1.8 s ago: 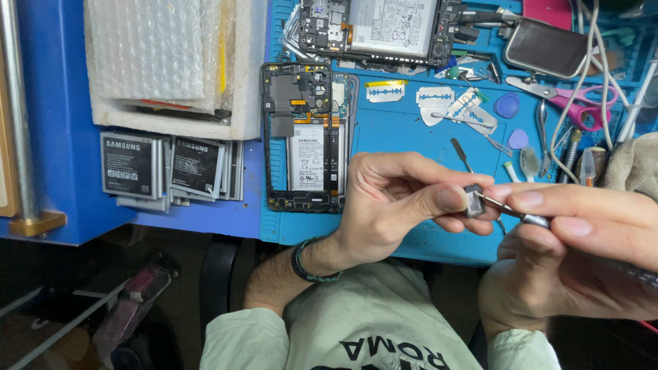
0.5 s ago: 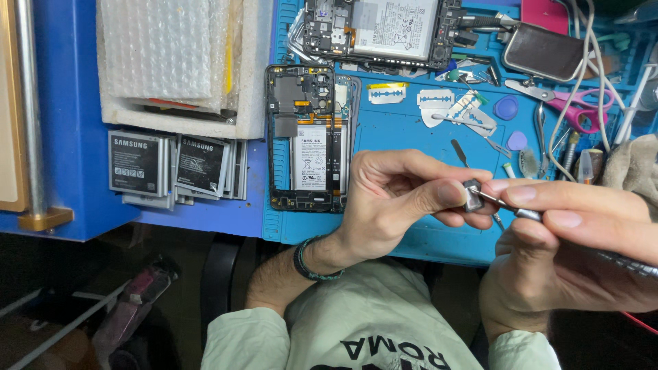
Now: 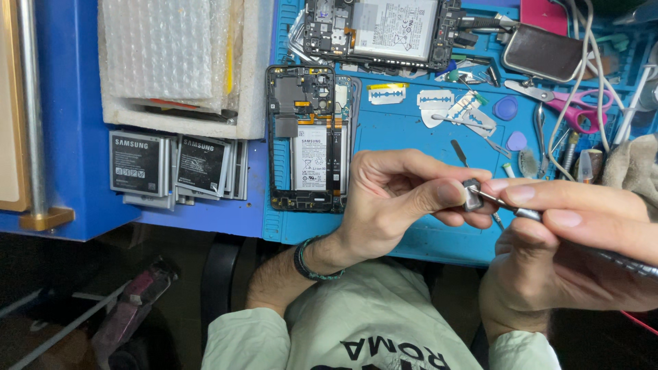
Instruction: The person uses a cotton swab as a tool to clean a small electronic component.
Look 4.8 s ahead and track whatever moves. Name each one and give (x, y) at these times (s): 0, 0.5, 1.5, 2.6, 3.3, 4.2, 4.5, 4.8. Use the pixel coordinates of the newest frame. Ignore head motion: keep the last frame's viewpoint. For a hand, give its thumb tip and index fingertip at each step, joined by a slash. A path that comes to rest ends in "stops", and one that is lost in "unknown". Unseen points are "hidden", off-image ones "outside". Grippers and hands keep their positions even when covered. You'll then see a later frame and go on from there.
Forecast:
small rectangular phone speaker module: (472, 194) (471, 193) (440, 180) (474, 185) (487, 192) stops
gray metal precision screwdriver: (576, 237) (576, 236) outside outside (621, 229) (596, 226) (605, 236) (593, 237)
left hand: (459, 191)/(473, 183) (459, 190)/(471, 182) (430, 172)/(442, 166) (461, 179)/(473, 173) (473, 197)/(484, 176) (466, 193)/(470, 176) stops
right hand: (540, 199)/(541, 222) (534, 207)/(530, 213) outside outside (580, 221)/(606, 212) (568, 213)/(556, 204) (560, 219)/(588, 211) (548, 214)/(536, 207)

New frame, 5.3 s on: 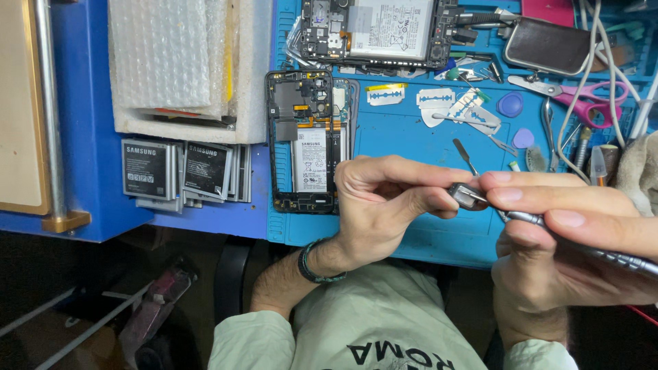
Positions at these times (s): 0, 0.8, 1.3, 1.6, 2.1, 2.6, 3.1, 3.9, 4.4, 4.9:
small rectangular phone speaker module: (464, 194) (464, 196) (463, 195) (463, 194) (463, 194) (463, 194) (463, 194) (463, 194) (464, 196) (450, 190)
gray metal precision screwdriver: (571, 238) (571, 241) (572, 241) (570, 242) (570, 242) (570, 243) (571, 243) (573, 244) (587, 233) outside
left hand: (446, 198)/(452, 178) (444, 196)/(451, 179) (443, 197)/(451, 179) (443, 196)/(451, 179) (443, 195)/(451, 179) (442, 195)/(450, 178) (442, 196)/(450, 177) (442, 196)/(449, 177) (444, 198)/(454, 180) (436, 186)/(442, 176)
right hand: (522, 214)/(511, 210) (519, 215)/(512, 215) (522, 216)/(513, 214) (521, 221)/(522, 217) (522, 221)/(522, 225) (519, 219)/(517, 224) (519, 222)/(526, 228) (524, 227)/(552, 224) (554, 231)/(522, 210) outside

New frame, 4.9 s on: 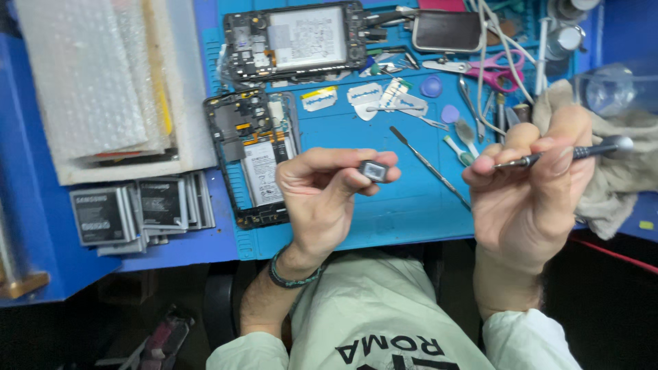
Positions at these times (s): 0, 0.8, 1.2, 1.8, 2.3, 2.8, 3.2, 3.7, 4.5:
small rectangular phone speaker module: (374, 172) (365, 168) (389, 167) (395, 162) (393, 156) (410, 161) (403, 169) (391, 171) (385, 173)
gray metal precision screwdriver: (565, 155) (587, 187) outside (494, 159) (490, 180) (510, 193) (519, 200) (507, 203) (501, 182)
left hand: (359, 171)/(367, 161) (357, 169)/(359, 154) (376, 169)/(386, 152) (379, 159)/(392, 146) (380, 156)/(383, 144) (389, 184)/(394, 152) (399, 187)/(391, 157) (388, 179)/(384, 159) (395, 180)/(379, 162)
right hand: (563, 153)/(546, 151) (566, 160)/(580, 162) outside/(641, 183) (401, 167)/(401, 119) (389, 161)/(394, 131) (397, 173)/(431, 147) (402, 170)/(422, 152) (411, 167)/(421, 144) (454, 169)/(485, 165)

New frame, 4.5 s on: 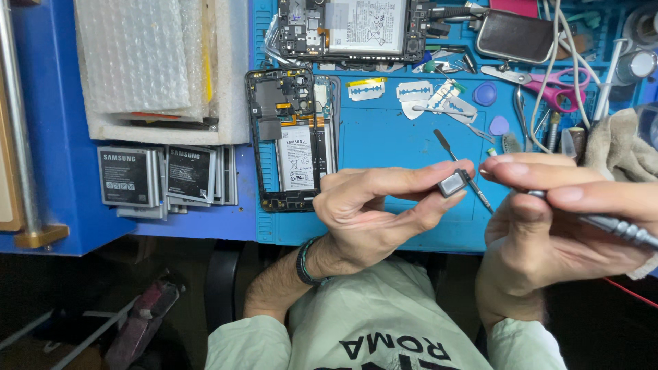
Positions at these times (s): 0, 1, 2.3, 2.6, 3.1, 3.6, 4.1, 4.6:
gray metal precision screwdriver: (588, 215) (561, 219) (553, 222) stops
right hand: (538, 193)/(565, 192) (523, 197)/(530, 205) (509, 183)/(521, 213) (509, 184)/(519, 213) (506, 182)/(515, 208) stops

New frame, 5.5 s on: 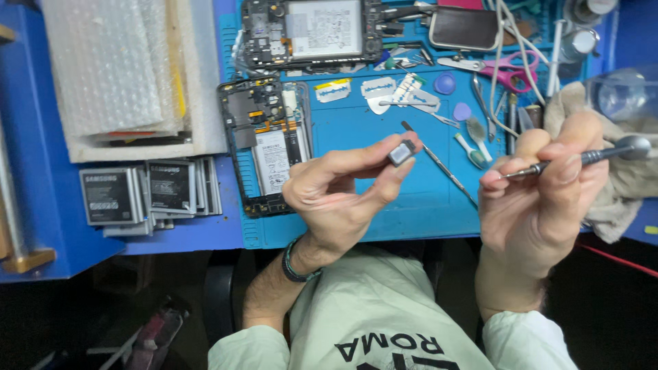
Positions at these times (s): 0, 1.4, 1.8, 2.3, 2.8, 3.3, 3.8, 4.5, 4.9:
gray metal precision screwdriver: (576, 159) (640, 172) (590, 176) (504, 174) (498, 181) (498, 185) (494, 182) stops
right hand: (567, 159)/(550, 153) (602, 163)/(604, 147) (575, 180)/(577, 159) (459, 156)/(480, 160) (455, 160)/(481, 168) (452, 160)/(472, 179) (438, 154)/(469, 162) (433, 156)/(475, 158) (436, 152)/(469, 166)

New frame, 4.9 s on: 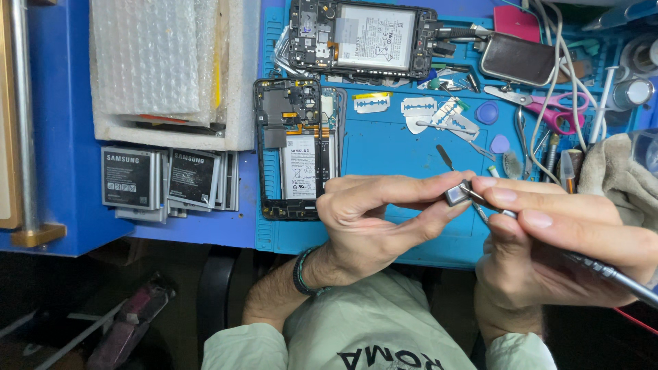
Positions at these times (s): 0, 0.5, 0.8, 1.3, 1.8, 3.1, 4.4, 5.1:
small rectangular phone speaker module: (458, 193) (457, 193) (458, 193) (458, 193) (457, 194) (442, 192) (461, 198) (459, 190)
gray metal precision screwdriver: (562, 246) (562, 245) (562, 245) (563, 246) (565, 244) (639, 249) (578, 235) (565, 233)
left hand: (463, 201)/(452, 182) (462, 202)/(451, 181) (460, 201)/(452, 181) (461, 202)/(453, 181) (462, 203)/(454, 181) (450, 201)/(436, 181) (463, 204)/(456, 183) (463, 199)/(455, 179)
right hand: (502, 200)/(533, 220) (501, 205)/(532, 220) (501, 195)/(523, 223) (504, 198)/(526, 224) (508, 204)/(535, 221) (619, 211)/(620, 217) (545, 217)/(581, 218) (527, 202)/(532, 225)

